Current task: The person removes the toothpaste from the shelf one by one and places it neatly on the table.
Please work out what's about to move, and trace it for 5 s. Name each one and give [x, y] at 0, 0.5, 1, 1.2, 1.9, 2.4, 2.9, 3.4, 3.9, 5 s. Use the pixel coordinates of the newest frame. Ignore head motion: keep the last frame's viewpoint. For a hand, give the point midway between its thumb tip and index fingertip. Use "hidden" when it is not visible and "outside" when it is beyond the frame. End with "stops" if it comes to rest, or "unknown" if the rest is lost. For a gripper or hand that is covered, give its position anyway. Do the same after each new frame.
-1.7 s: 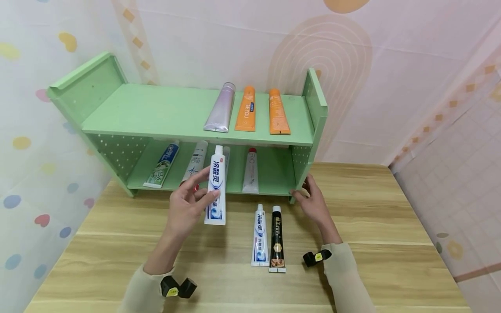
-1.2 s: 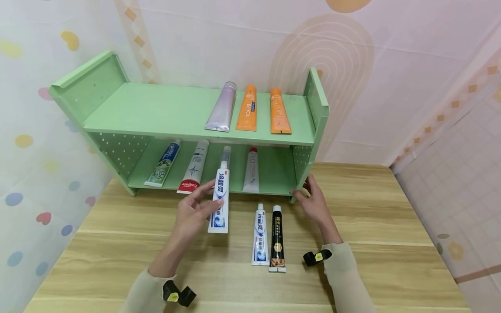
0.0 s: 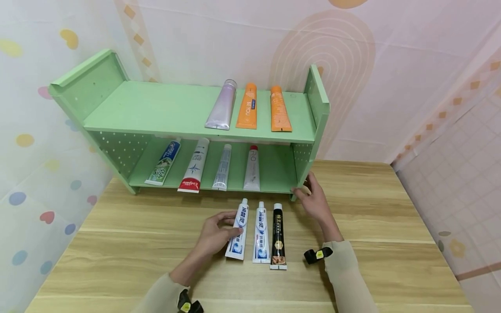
left hand: [229, 221] [234, 221] [233, 222] [232, 223] [231, 222] [225, 205] [220, 188] [206, 163] [189, 124] [179, 69]

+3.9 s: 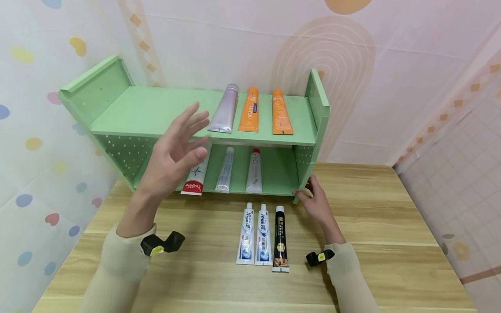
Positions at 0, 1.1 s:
left hand: [192, 127] [183, 75]

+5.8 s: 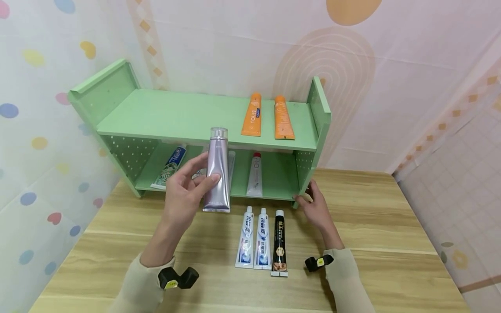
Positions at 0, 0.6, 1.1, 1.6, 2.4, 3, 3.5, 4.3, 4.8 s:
shiny lilac toothpaste tube: [218, 170] [220, 196] [220, 213] [222, 228] [226, 237] stops
left hand: [203, 164] [208, 188] [208, 204] [210, 218] [215, 229] [215, 233] [216, 233] [216, 231] [217, 216]

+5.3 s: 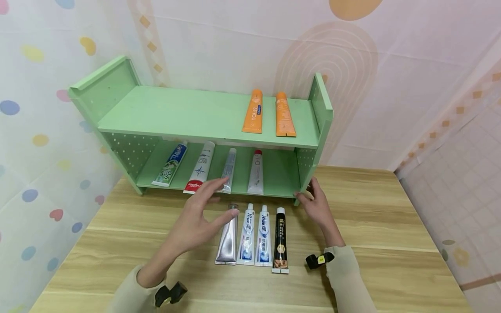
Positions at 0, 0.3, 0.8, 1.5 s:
left hand: [222, 194] [222, 181] [220, 145] [214, 94]

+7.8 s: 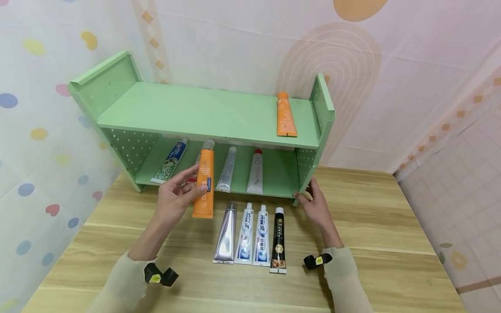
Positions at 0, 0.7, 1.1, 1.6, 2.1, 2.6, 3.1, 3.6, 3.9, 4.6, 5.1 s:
orange tube with blue label: [205, 184] [204, 212] [203, 222] [208, 226] [209, 228] stops
left hand: [193, 176] [195, 202] [195, 211] [200, 217] [200, 220] [200, 221] [200, 222] [199, 209] [204, 192] [215, 162] [220, 137]

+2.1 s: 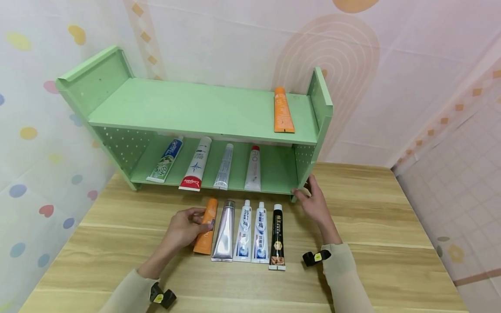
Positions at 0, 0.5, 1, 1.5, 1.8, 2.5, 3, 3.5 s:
left hand: [198, 219] [198, 220] [198, 221] [196, 208] [201, 191] [211, 160] [216, 134] [222, 105]

